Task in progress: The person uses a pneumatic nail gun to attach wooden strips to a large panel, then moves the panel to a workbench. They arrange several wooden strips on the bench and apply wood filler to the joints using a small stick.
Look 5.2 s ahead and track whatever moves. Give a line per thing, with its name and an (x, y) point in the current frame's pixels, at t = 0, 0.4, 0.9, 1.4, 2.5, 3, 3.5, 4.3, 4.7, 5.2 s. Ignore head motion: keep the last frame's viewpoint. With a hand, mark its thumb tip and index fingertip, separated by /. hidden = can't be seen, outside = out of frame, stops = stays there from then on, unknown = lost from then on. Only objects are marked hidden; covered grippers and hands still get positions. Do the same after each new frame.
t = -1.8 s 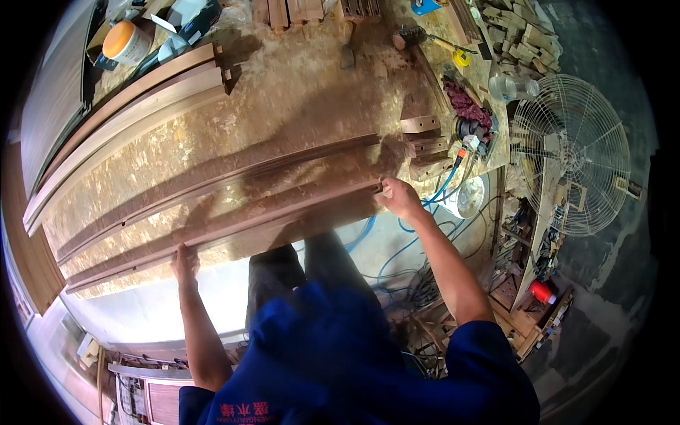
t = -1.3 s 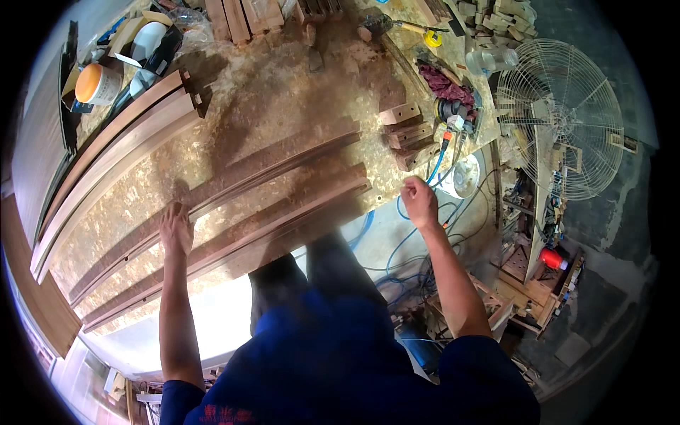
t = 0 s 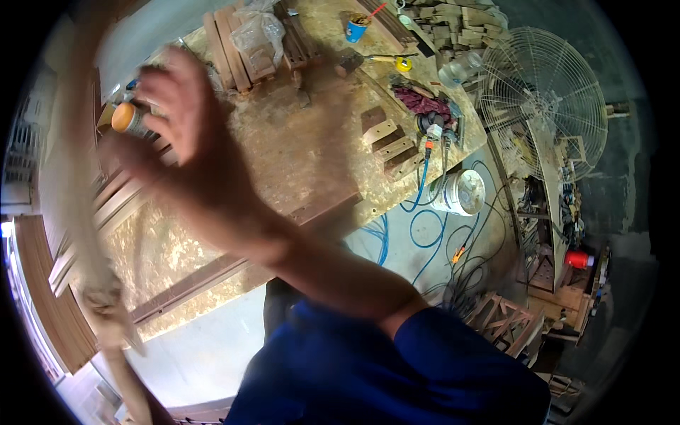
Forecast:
long grooved wooden rail: (76, 186) (278, 205) (285, 215) (269, 234) (279, 234) (260, 245) stops
pneumatic orbital sander: (431, 125) (431, 125) (431, 125) (431, 125) (438, 127) (452, 120) stops
left hand: (124, 291)/(108, 272) (182, 272)/(183, 256) (191, 270)/(193, 261) (202, 263)/(198, 250) (298, 207)/(290, 180) (321, 222)/(299, 200) (295, 251)/(273, 228) (154, 318)/(253, 329) (105, 306)/(139, 343) (116, 291)/(177, 353)
right hand: (132, 133)/(171, 65) (265, 204)/(264, 210) (304, 228)/(303, 235) (462, 141)/(462, 143) (442, 135)/(443, 114) (337, 206)/(338, 175) (335, 221)/(323, 197) (304, 200)/(309, 197) (291, 232)/(295, 230) (322, 208)/(325, 206)

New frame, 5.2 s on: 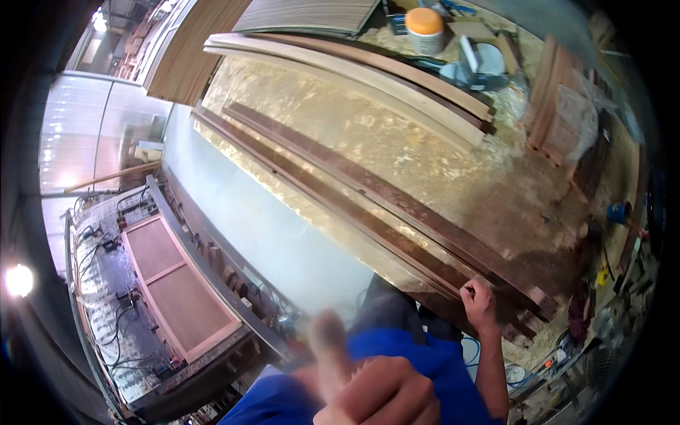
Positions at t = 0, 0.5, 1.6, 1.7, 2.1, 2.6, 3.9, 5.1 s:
blue cup of wood filler: (618, 212) (618, 212) (618, 212) (618, 212) (618, 212) (618, 212) (575, 250) (527, 225)
red filler stick: (637, 225) (637, 225) (637, 225) (637, 225) (637, 225) (637, 225) (601, 271) (552, 243)
right hand: (462, 288)/(465, 289) (475, 327)/(475, 329) (542, 313)/(546, 309) (541, 315)/(546, 311) (541, 316)/(550, 310) (537, 318)/(544, 314) (557, 251)/(565, 241) (604, 210)/(605, 210)

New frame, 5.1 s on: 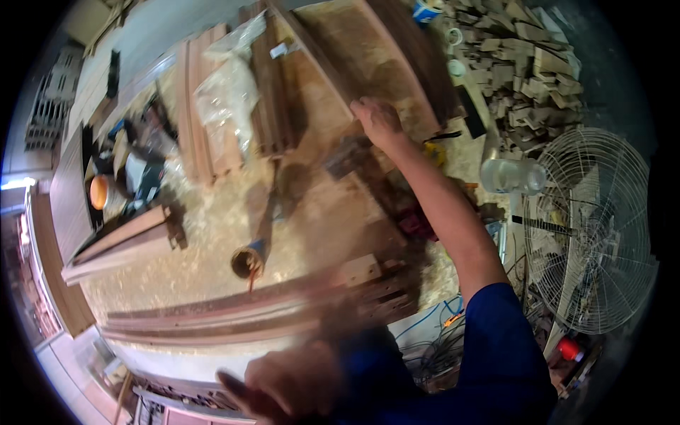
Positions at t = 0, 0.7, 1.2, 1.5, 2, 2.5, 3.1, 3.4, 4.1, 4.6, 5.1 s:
bundle of short grooved wooden strips: (317, 58) (345, 59) (354, 53) (352, 78) (206, 265) (170, 305) (156, 290) (162, 290) stops
white label with yellow tape: (280, 50) (280, 50) (280, 50) (325, 52) (210, 287) (173, 368) (189, 382) (191, 382) (204, 397) (223, 389) (231, 299)
left hand: (204, 375)/(285, 413) (369, 101)/(337, 103) (371, 122)/(355, 108) (325, 94)/(286, 82) (171, 289)/(184, 302) (155, 383)/(159, 380) (173, 398)/(171, 392) (175, 398)/(172, 391) (200, 412)/(199, 409) (225, 397)/(226, 394) (285, 374)/(281, 372)
right hand: (359, 113)/(360, 111) (398, 118)/(410, 105) (368, 113)/(386, 94) (407, 171)/(405, 144) (340, 371)/(326, 322) (223, 344)/(205, 318) (194, 318)/(175, 302) (209, 399)/(205, 392) (203, 404)/(202, 398) (221, 394)/(223, 390) (224, 314)/(222, 308)

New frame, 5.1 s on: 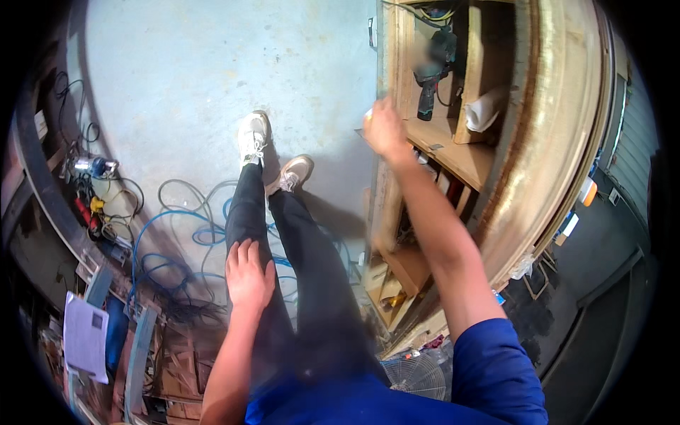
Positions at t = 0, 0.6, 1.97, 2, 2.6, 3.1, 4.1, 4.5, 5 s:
bundle of short grooved wooden strips: (541, 215) (541, 215) (530, 217) (528, 214) (512, 287) (479, 265) (470, 250) stops
left hand: (267, 264)/(254, 244) (252, 256)/(246, 237) (512, 237)/(523, 239) (513, 234)/(523, 236) (504, 303)/(506, 301) (470, 285)/(480, 278) (473, 273)/(498, 259) (480, 263)/(493, 257) (479, 252)/(488, 244)
right hand: (372, 112)/(378, 108) (300, 220)/(299, 211) (442, 336)/(443, 335) (442, 336)/(444, 335) (455, 297)/(462, 291) (453, 309)/(460, 306) (430, 316)/(443, 305) (432, 303)/(432, 296) (437, 304)/(436, 301)

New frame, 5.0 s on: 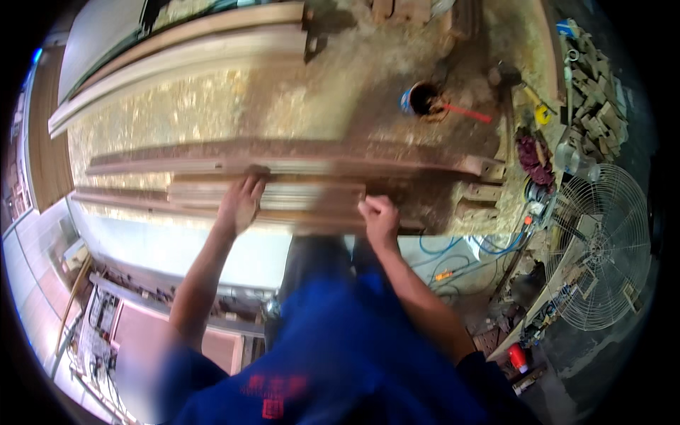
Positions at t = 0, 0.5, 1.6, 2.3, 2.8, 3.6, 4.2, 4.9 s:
blue cup of wood filler: (424, 101) (424, 101) (424, 101) (424, 101) (411, 84) (442, 236) (335, 232) (312, 227)
red filler stick: (465, 113) (465, 113) (465, 113) (465, 113) (460, 97) (505, 279) (384, 299) (388, 265)
short reddish wooden strip: hidden outside (378, 5) (275, 119) (294, 117) stops
left hand: (257, 203)/(261, 178) (285, 204)/(282, 181) (362, 127)/(347, 131) (321, 217)/(316, 216) (404, 99)/(413, 68) (442, 251)/(433, 215) (345, 244)/(322, 210) (317, 236)/(298, 210)
right hand: (361, 206)/(366, 200) (452, 159)/(450, 159) (383, 80)/(365, 80) (363, 143)/(356, 123) (470, 122)/(480, 115) (491, 261)/(491, 258) (394, 279)/(391, 276) (405, 256)/(406, 250)

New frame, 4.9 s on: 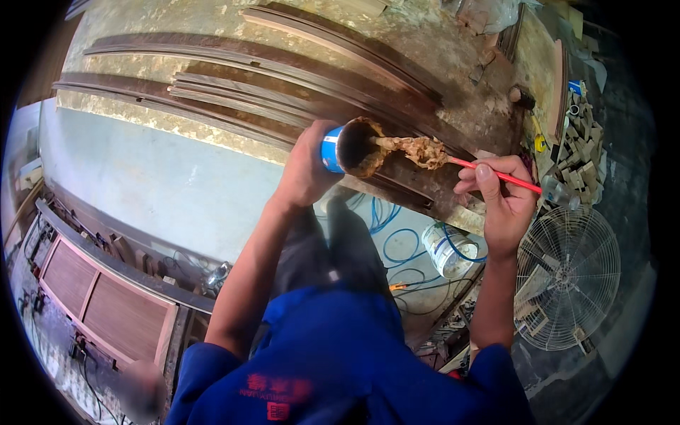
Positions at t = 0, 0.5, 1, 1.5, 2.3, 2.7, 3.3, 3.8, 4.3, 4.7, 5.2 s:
blue cup of wood filler: (353, 148) (358, 140) (413, 53) (403, 40) stops
red filler stick: (475, 168) (495, 175) (516, 189) (462, 165) (445, 162) (449, 162) (502, 197) (494, 211) (494, 212) (498, 214) (498, 208)
bundle of short grooved wooden strips: (260, 105) (260, 105) (260, 105) (260, 105) (282, 111) (283, 115) (297, 104) (294, 101) (298, 105) (283, 112) (290, 106)
left hand: (347, 164)/(341, 127) (358, 162)/(347, 126) (409, 76)/(413, 41) (369, 64)/(373, 45) (335, 138)/(344, 109) (320, 137)/(322, 128) (310, 108)/(333, 94) (319, 102)/(335, 93) (336, 103)/(334, 94) (320, 133)/(319, 107) (331, 113)/(333, 97)
right hand: (483, 169)/(479, 167) (501, 175)/(493, 171) (520, 191)/(511, 189) (449, 171)/(446, 170) (427, 158)/(428, 154) (427, 157)/(428, 155) (498, 194)/(494, 189) (486, 207)/(483, 203) (486, 208)/(483, 204) (491, 210)/(487, 207) (488, 205)/(485, 202)

